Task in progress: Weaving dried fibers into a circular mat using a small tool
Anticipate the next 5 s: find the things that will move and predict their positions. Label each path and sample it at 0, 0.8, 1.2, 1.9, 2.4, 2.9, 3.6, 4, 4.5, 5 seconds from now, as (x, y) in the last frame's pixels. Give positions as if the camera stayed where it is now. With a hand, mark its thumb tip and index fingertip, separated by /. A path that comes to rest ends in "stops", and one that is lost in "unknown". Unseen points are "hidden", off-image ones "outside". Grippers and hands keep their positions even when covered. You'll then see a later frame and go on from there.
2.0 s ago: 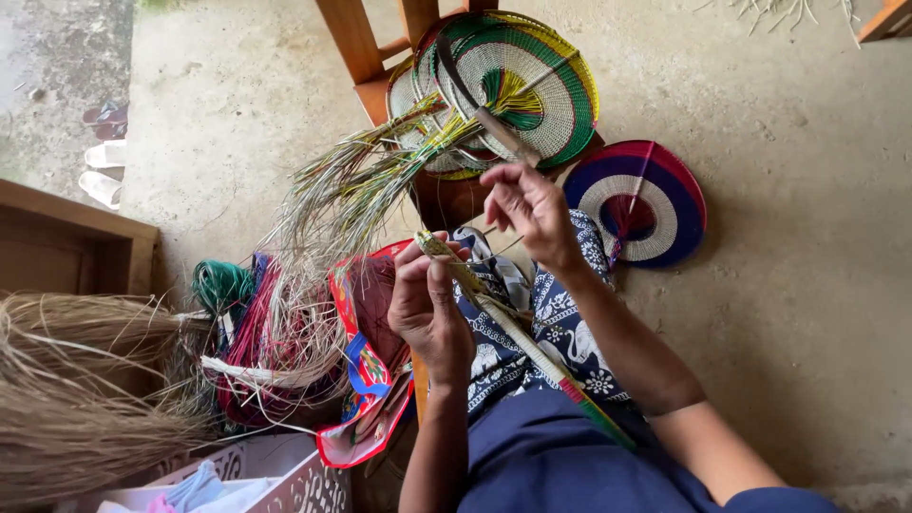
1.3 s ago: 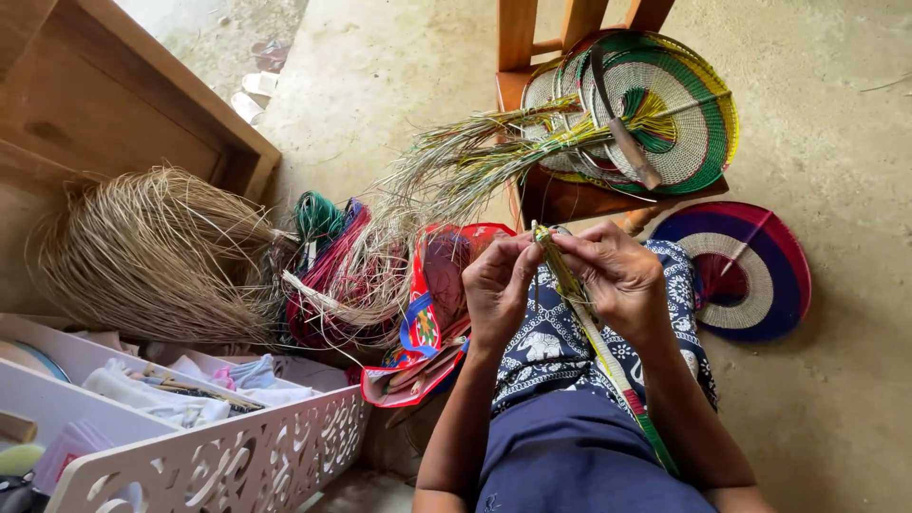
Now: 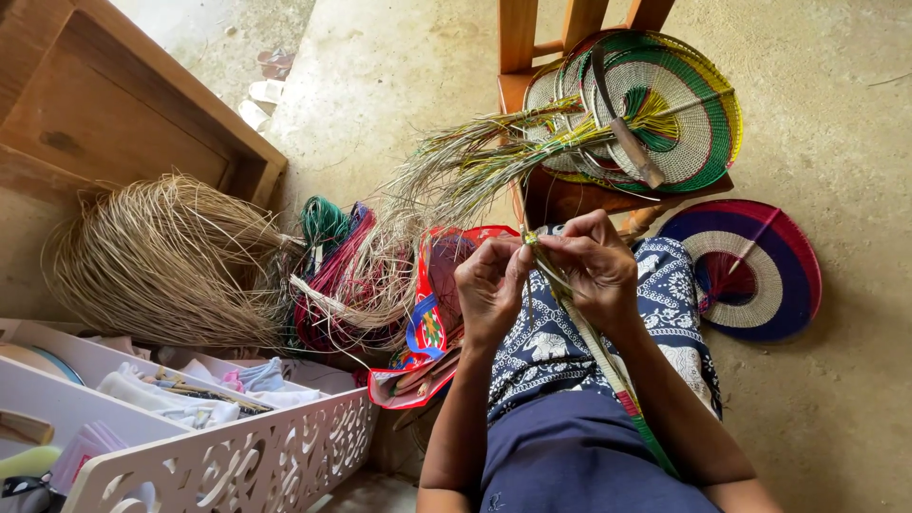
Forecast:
round woven fan with green, yellow and red rim: (598, 349) (593, 355) (588, 355) (581, 359) (577, 359) (575, 361) (577, 358) (578, 359) (581, 358) (590, 358)
left hand: (533, 244)/(534, 257) (493, 251)/(495, 261) (501, 260)/(496, 275) (512, 282)/(510, 267) (479, 263)/(482, 267) (467, 253)/(468, 259) (474, 252)/(475, 254) (485, 255)/(484, 259) (498, 253)/(492, 260) (514, 254)/(506, 249)
right hand: (544, 248)/(536, 239) (523, 289)/(514, 280) (539, 289)/(520, 281) (510, 283)/(510, 281) (506, 279)/(506, 261) (508, 272)/(502, 266) (509, 278)/(509, 261) (509, 276)/(509, 259) (515, 274)/(515, 258) (523, 275)/(525, 260)

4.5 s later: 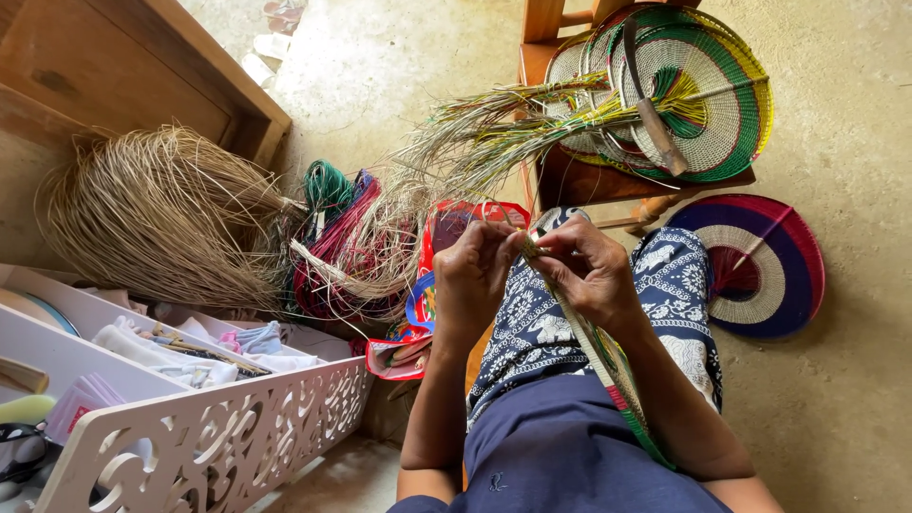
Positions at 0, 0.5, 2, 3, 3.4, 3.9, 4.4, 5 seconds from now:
round woven fan with green, yellow and red rim: (597, 349) (606, 350) (665, 349) (680, 353) (683, 350) (687, 351) (677, 345) (658, 344)
left hand: (520, 235)/(513, 242) (538, 237)/(529, 232) (653, 208)/(651, 188) (647, 230)/(653, 227) (669, 248)/(658, 239) (662, 240)/(660, 242) (643, 222)/(643, 218) (621, 220)/(626, 212)
right hand: (533, 259)/(534, 242) (541, 261)/(545, 244) (653, 265)/(648, 274) (653, 254)/(647, 262) (671, 275)/(661, 252) (670, 267)/(663, 271) (738, 258)/(688, 211) (643, 244)/(635, 226)

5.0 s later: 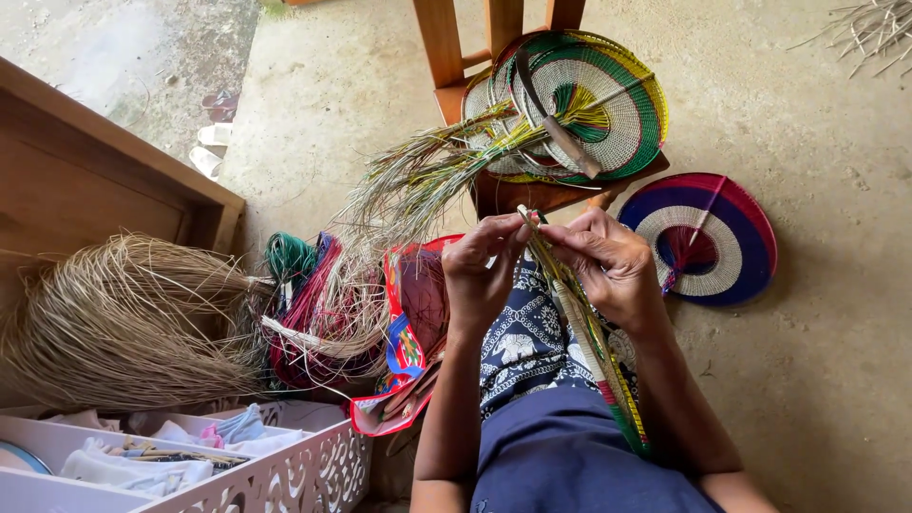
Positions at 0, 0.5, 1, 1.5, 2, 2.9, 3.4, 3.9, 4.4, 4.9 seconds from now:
round woven fan with green, yellow and red rim: (586, 335) (589, 335) (586, 341) (587, 343) (586, 340) (572, 349) stops
left hand: (527, 230)/(529, 222) (528, 230)/(529, 223) (516, 233)/(516, 227) (519, 244)/(517, 235) (522, 237)/(522, 230) (502, 264)/(500, 264) (490, 243)/(484, 253) (494, 243)/(486, 254) (505, 253)/(495, 257) (497, 246)/(490, 255)
right hand: (550, 247)/(539, 233) (548, 248)/(534, 237) (537, 244)/(523, 234) (535, 253)/(534, 248) (538, 244)/(540, 242) (514, 252)/(515, 251) (511, 253)/(510, 250) (515, 256)/(512, 253) (538, 258)/(530, 254) (529, 261)/(528, 251)

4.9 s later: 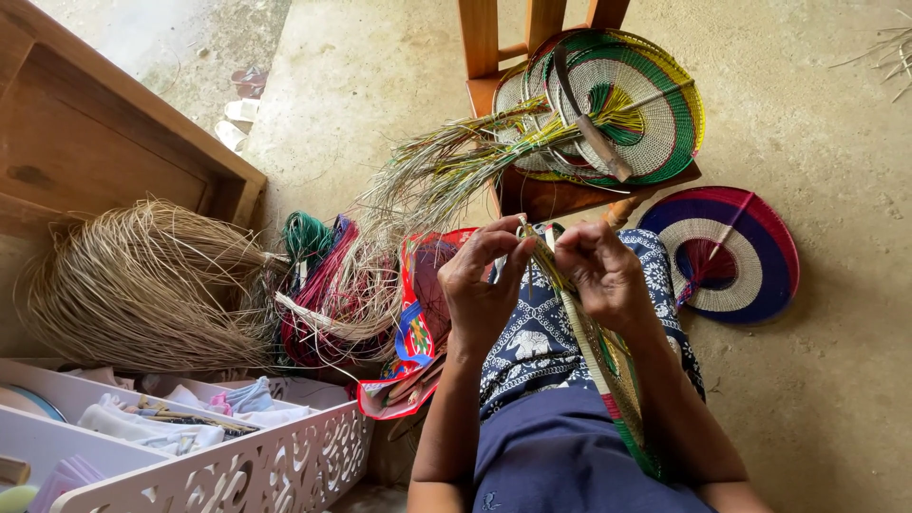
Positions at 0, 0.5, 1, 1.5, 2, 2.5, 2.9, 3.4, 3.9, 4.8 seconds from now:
left hand: (529, 237)/(521, 245) (536, 239)/(527, 242) (536, 235)/(531, 223) (538, 235)/(532, 218) (534, 235)/(534, 224) (533, 235)/(534, 224) (526, 245)/(527, 236) (507, 252)/(511, 255) (549, 262)/(546, 268) (522, 245)/(512, 249)
right hand: (555, 256)/(555, 246) (539, 247)/(539, 248) (569, 279)/(567, 287) (588, 254)/(564, 221) (563, 257)/(546, 244) (562, 253)/(541, 241) (551, 256)/(541, 251) (548, 252)/(543, 246) stops

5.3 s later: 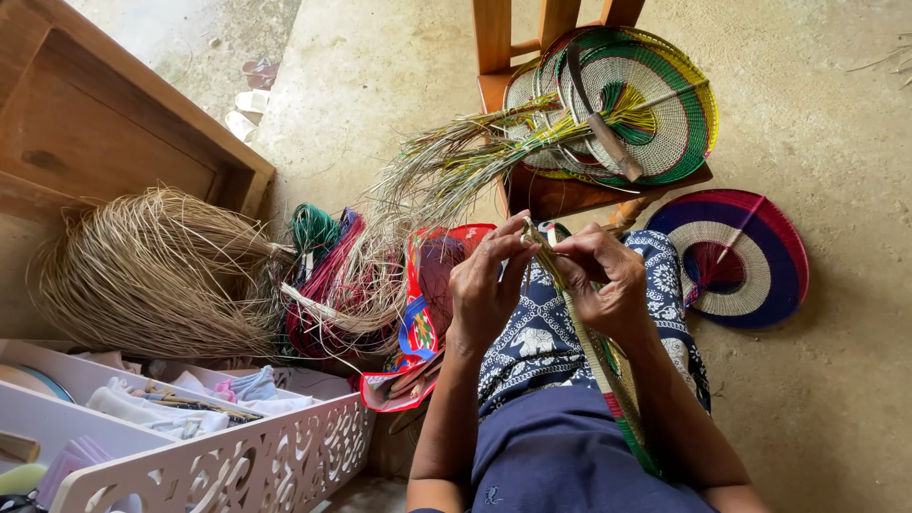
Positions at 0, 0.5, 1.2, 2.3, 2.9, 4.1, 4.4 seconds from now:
left hand: (533, 242)/(525, 245) (540, 243)/(531, 250) (541, 249)/(519, 232) (522, 253)/(511, 223) (535, 259)/(524, 226) (555, 259)/(542, 226) (551, 257)/(543, 225)
right hand: (551, 257)/(550, 251) (544, 260)/(551, 244) (561, 284)/(568, 291) (548, 246)/(526, 238) (560, 254)/(543, 242) (567, 235)/(558, 236) (566, 255)/(567, 252)

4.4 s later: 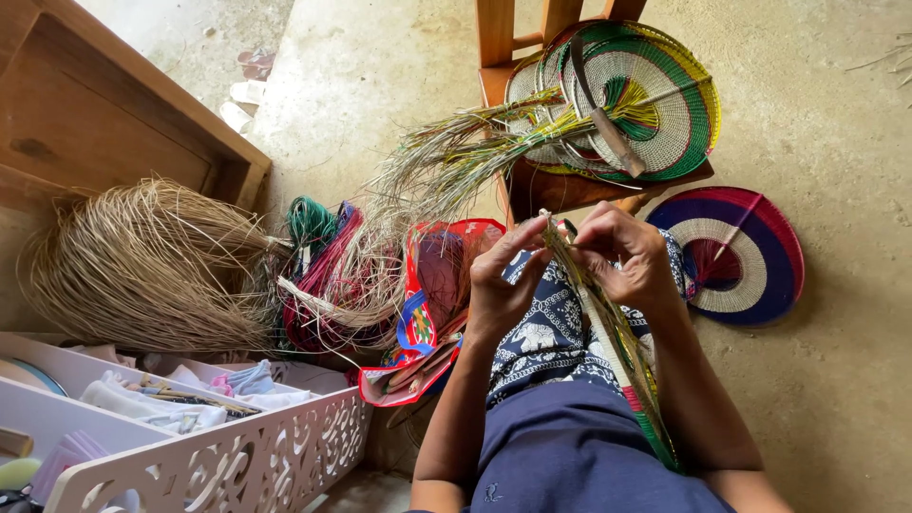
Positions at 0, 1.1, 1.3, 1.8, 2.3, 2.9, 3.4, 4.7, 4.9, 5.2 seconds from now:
round woven fan with green, yellow and red rim: (614, 342) (619, 345) (619, 345) (620, 347) (622, 348) (626, 348) stops
left hand: (554, 250)/(547, 217) (562, 260)/(551, 223) (562, 261)/(551, 224) (565, 261)/(554, 225) (566, 261)/(558, 225) (571, 262)/(561, 226) (572, 263)/(564, 229) (579, 263)/(571, 228) stops
right hand: (569, 249)/(571, 245) (560, 254)/(562, 253) (592, 243)/(591, 261) (576, 252)/(591, 272) (577, 250)/(594, 269) (585, 247)/(595, 266) (584, 253)/(595, 270) (589, 257)/(596, 273) (589, 257)/(597, 271) (591, 269)/(589, 272)

